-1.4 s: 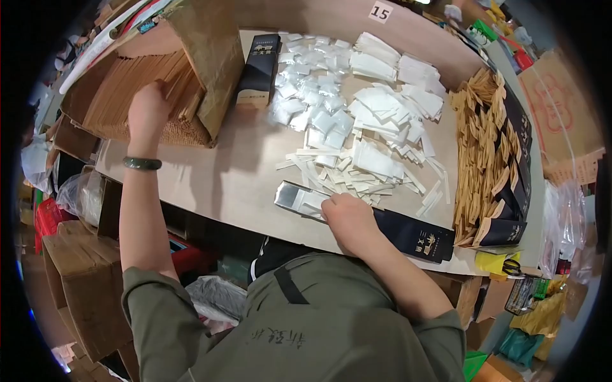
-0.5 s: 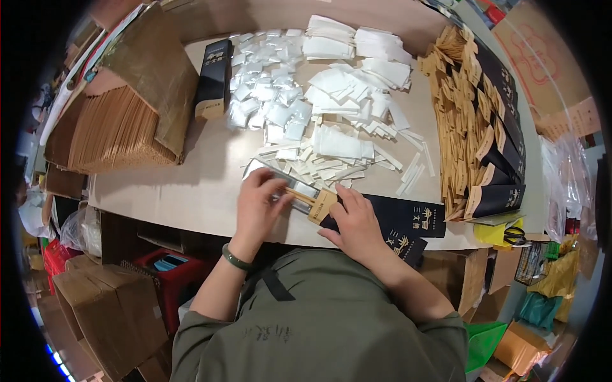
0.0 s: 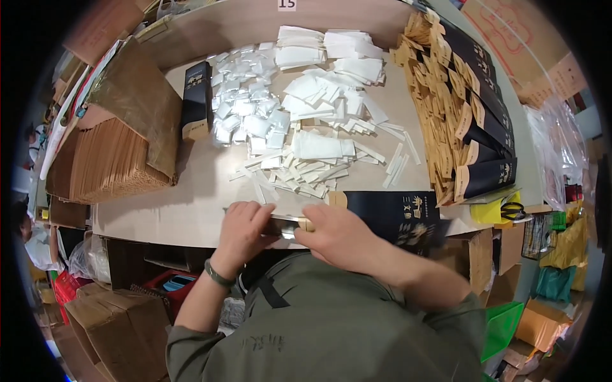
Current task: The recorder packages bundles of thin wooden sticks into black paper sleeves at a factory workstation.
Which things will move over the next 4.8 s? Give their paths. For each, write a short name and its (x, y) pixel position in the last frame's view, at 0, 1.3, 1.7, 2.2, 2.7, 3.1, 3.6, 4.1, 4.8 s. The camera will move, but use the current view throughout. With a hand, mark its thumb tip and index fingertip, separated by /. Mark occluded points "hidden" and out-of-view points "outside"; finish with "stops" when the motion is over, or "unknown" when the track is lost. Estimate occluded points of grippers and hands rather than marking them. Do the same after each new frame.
shiny metal scoop: (273, 224) (286, 221) (280, 221) (280, 221) (280, 221) (280, 221) (280, 221) (245, 208) (250, 179)
black paper sleeve: (378, 202) (372, 209) (362, 211) (362, 211) (362, 211) (362, 211) (373, 209) (352, 214) (452, 40)
pair of wooden chopsticks: hidden hidden hidden hidden hidden (111, 150) (260, 224) (278, 208) hidden
white napkin and wrapped toothpick: hidden hidden (316, 146) (315, 146) (327, 145) (261, 216) (267, 217) hidden hidden
small clear plastic packet: hidden hidden (264, 133) (276, 211) (288, 212) hidden hidden hidden hidden
left hand: (274, 237)/(275, 204) (279, 227)/(279, 191) (257, 144)/(264, 133) (270, 224)/(273, 210) (150, 158)/(146, 156) (108, 167)/(106, 157) (219, 231)/(217, 230) (261, 211)/(262, 202) (255, 225)/(248, 220)
right hand: (315, 247)/(301, 237) (319, 200)/(325, 198) (369, 169)/(375, 166) (331, 153)/(337, 150) (340, 154)/(346, 149) (282, 216)/(285, 215) (316, 239)/(314, 213) (299, 233)/(299, 211) (445, 74)/(447, 76)

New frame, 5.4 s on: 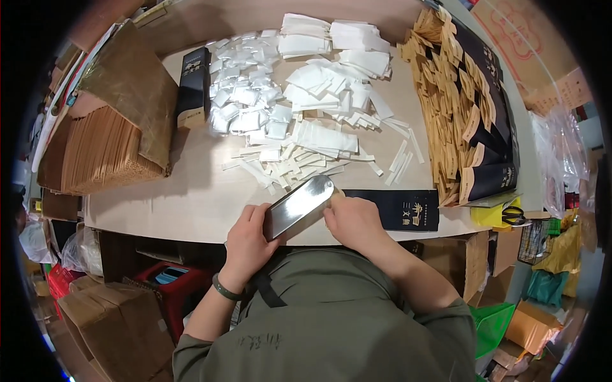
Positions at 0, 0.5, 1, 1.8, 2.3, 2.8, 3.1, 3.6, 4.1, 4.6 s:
shiny metal scoop: (298, 206) (267, 220) (267, 220) (267, 220) (267, 220) (267, 220) (266, 216) (261, 207) (263, 213) (267, 169)
black paper sleeve: (390, 210) (352, 215) (352, 215) (352, 215) (352, 215) (361, 210) (356, 219) (355, 232) (368, 239) (510, 53)
pair of wooden chopsticks: hidden hidden hidden hidden (124, 131) (240, 216) (266, 212) (283, 210) hidden hidden
white napkin and wrapped toothpick: hidden hidden (322, 135) (317, 136) (261, 226) (254, 221) (254, 221) hidden hidden hidden
small clear plastic packet: hidden hidden (256, 126) (262, 218) (262, 218) hidden hidden hidden hidden hidden
left hand: (277, 235)/(268, 207) (267, 209)/(265, 176) (251, 126)/(252, 118) (227, 201)/(220, 192) (125, 139)/(124, 140) (195, 226)/(198, 226) (234, 218)/(234, 216) (264, 208)/(259, 197) (297, 230)/(294, 202) (256, 206)/(242, 197)
right hand: (329, 210)/(338, 213) (339, 174)/(344, 171) (365, 165)/(368, 163) (346, 144)/(353, 142) (279, 219)/(287, 215) (307, 231)/(309, 208) (313, 239)/(314, 219) (305, 237)/(303, 208) (306, 236)/(299, 216) (448, 54)/(460, 54)

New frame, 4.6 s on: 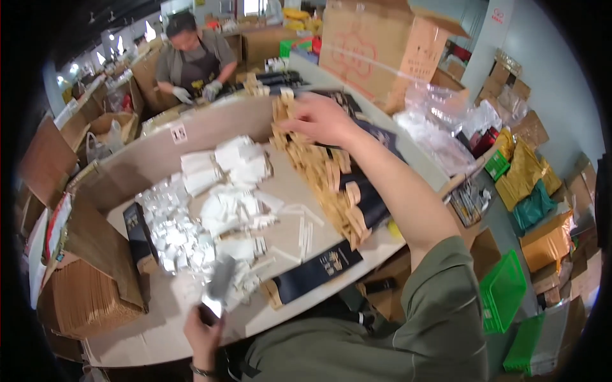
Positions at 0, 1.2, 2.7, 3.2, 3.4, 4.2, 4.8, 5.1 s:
shiny metal scoop: (217, 288) (274, 294) (240, 322) (240, 322) (240, 322) (240, 322) (238, 321) (227, 318)
black paper sleeve: (314, 273) (323, 274) (302, 292) (302, 292) (302, 292) (317, 278) (313, 296) (318, 298)
pair of wooden chopsticks: hidden hidden hidden hidden hidden (156, 302) (243, 319) hidden
white napkin and wrapped toothpick: hidden hidden (239, 250) (240, 248) (228, 265) (239, 321) (245, 323) hidden
small clear plastic packet: hidden hidden (184, 265) (234, 323) (233, 323) hidden hidden hidden
left hand: (221, 319)/(208, 315) (271, 330)/(259, 318) (185, 268)/(183, 261) (230, 326)/(224, 320) (170, 313)/(161, 307) (159, 338)/(160, 335) (232, 323)/(227, 319) (258, 321)/(245, 309)
right hand: (290, 141)/(301, 132) (278, 309)/(277, 295) (269, 247)/(272, 244) (254, 242)/(257, 241) (245, 268)/(247, 264) (271, 320)/(261, 305) (273, 330)/(261, 312) (273, 323)/(258, 309)

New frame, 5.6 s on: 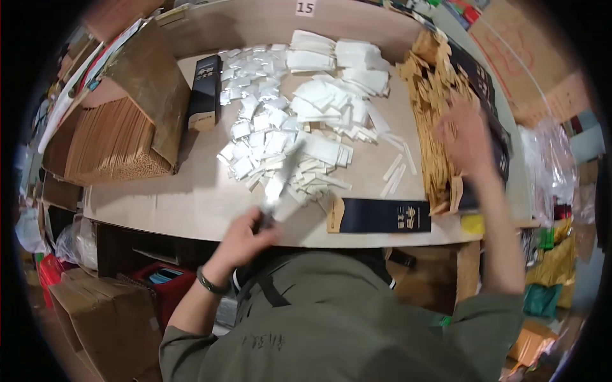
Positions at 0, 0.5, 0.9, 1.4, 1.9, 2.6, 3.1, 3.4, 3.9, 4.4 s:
shiny metal scoop: (281, 183) (302, 208) (277, 228) (260, 226) (260, 226) (260, 226) (260, 226) (260, 226) (264, 210) (274, 202)
black paper sleeve: (380, 216) (388, 218) (361, 222) (351, 221) (351, 221) (351, 221) (351, 221) (370, 220) (357, 227) (399, 186)
pair of wooden chopsticks: hidden hidden hidden hidden hidden hidden (113, 134) (255, 228) (270, 214) hidden
white napkin and wrapped toothpick: hidden hidden hidden (320, 148) (317, 147) (264, 217) (271, 226) (269, 228) (271, 215) hidden
left hand: (279, 232)/(272, 223) (282, 241)/(273, 212) (280, 247)/(282, 212) (247, 172)/(238, 159) (249, 166)/(240, 157) (158, 148)/(149, 142) (114, 159)/(118, 155) (204, 234)/(205, 234) (251, 212)/(247, 204) (255, 213)/(247, 205)
right hand: (427, 146)/(432, 137) (328, 222)/(341, 223) (308, 228)/(316, 229) (342, 192)/(347, 188) (333, 155)/(337, 154) (282, 223)/(287, 219) (291, 235)/(295, 221) (312, 245)/(313, 229) (303, 239)/(306, 220) (307, 203)/(314, 193)

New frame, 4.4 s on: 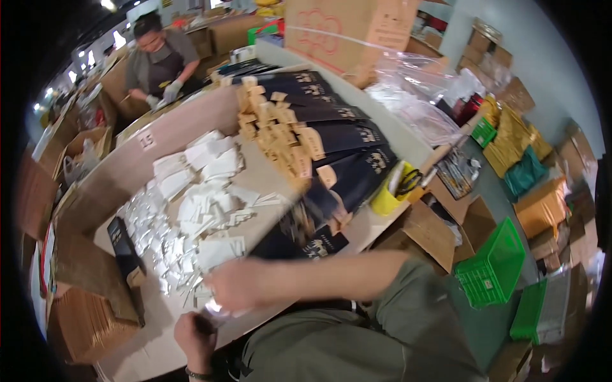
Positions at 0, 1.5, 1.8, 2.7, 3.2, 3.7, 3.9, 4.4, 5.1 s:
shiny metal scoop: (212, 310) (237, 315) (229, 322) (229, 322) (229, 322) (229, 322) (229, 322) (210, 316) (219, 303)
black paper sleeve: (311, 248) (274, 273) (254, 286) (254, 286) (254, 286) (251, 283) (264, 281) (261, 287) hidden
pair of wooden chopsticks: hidden hidden hidden hidden (96, 305) (197, 337) (211, 333) (230, 304) hidden
white napkin and wrapped toothpick: hidden hidden (213, 254) (206, 311) (214, 324) (209, 325) (209, 325) hidden hidden
left hand: (208, 325)/(198, 324) (223, 322)/(206, 299) (180, 288)/(174, 278) (106, 318)/(101, 316) (101, 319)/(98, 315) (172, 357)/(176, 358) (187, 351)/(185, 350) (229, 307)/(221, 300) (237, 321)/(231, 317)
right hand: (223, 300)/(225, 289) (242, 297)/(247, 294) (247, 276)/(249, 270) (221, 308)/(224, 303) (232, 317)/(233, 313) (247, 319)/(240, 306) (262, 315)/(256, 301) (253, 312)/(241, 299) (281, 225)/(278, 214)

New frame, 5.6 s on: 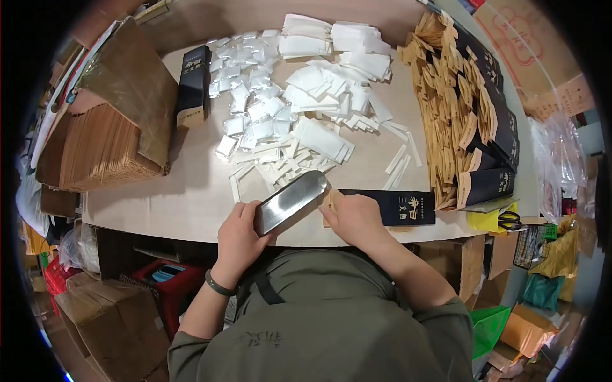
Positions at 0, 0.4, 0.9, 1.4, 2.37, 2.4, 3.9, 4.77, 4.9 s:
shiny metal scoop: (291, 202) (283, 220) (263, 223) (263, 223) (263, 223) (263, 223) (349, 215) (276, 222) (266, 219)
black paper sleeve: (387, 207) (368, 210) (359, 210) (359, 210) (373, 208) (375, 207) hidden hidden hidden
black paper sleeve: hidden hidden hidden hidden hidden hidden (400, 208) (382, 206) (360, 209)
pair of wooden chopsticks: hidden hidden hidden hidden (160, 152) (195, 184) hidden hidden hidden
white napkin and wrapped toothpick: hidden hidden (317, 137) (317, 134) (270, 218) (270, 218) hidden hidden hidden
small clear plastic packet: hidden hidden (259, 114) (272, 222) hidden hidden hidden hidden hidden
left hand: (273, 231)/(259, 205) (279, 242)/(279, 197) (260, 135)/(262, 127) (256, 211)/(251, 196) (143, 198)/(150, 196) (168, 208)/(174, 207) (325, 256)/(321, 231) (272, 246)/(264, 205) (281, 232)/(276, 194)
right hand: (322, 210)/(338, 212) (310, 206)/(315, 208) (406, 149)/(408, 137) (336, 146)/(339, 144) (303, 230)/(307, 213) (307, 234)/(310, 215) (351, 228)/(355, 205) (318, 209)/(327, 212) (306, 212)/(313, 212)

